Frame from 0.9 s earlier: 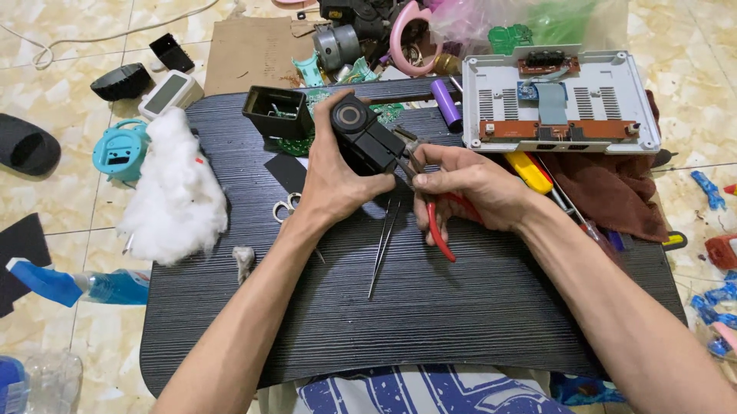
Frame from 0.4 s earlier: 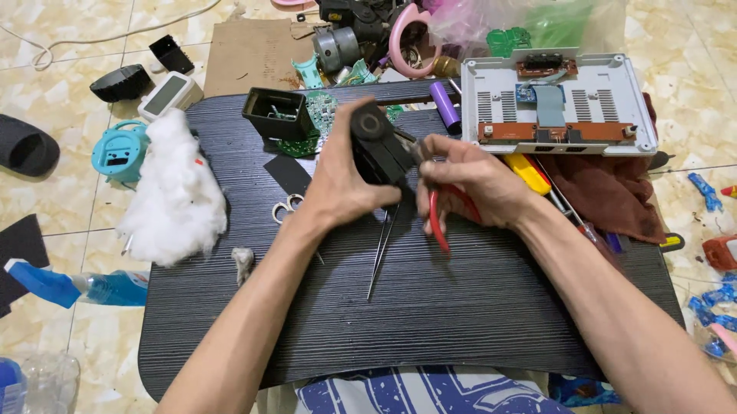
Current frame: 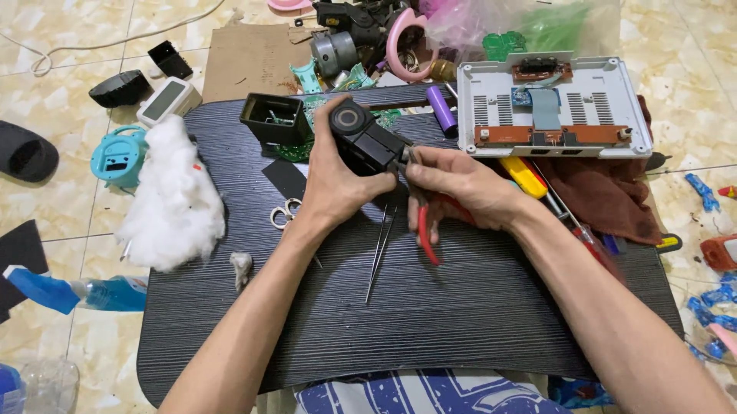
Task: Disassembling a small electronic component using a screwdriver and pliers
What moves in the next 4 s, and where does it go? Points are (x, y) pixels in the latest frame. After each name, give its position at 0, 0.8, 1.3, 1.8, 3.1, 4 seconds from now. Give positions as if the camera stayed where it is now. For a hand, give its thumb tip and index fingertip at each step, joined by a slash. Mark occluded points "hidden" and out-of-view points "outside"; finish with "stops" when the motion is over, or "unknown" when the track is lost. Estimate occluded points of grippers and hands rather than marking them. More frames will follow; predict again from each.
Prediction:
black plastic flash unit with round hinge: (368, 140) (366, 141) (370, 143) (370, 142) (375, 158) (365, 150)
left hand: (390, 179)/(349, 97) (394, 175)/(341, 99) (396, 181)/(348, 97) (394, 176)/(344, 97) (390, 205)/(372, 115) (396, 186)/(348, 110)
right hand: (414, 167)/(408, 177) (411, 161)/(411, 172) (411, 162)/(413, 175) (407, 156)/(415, 173) (408, 188)/(423, 195) (398, 170)/(413, 186)

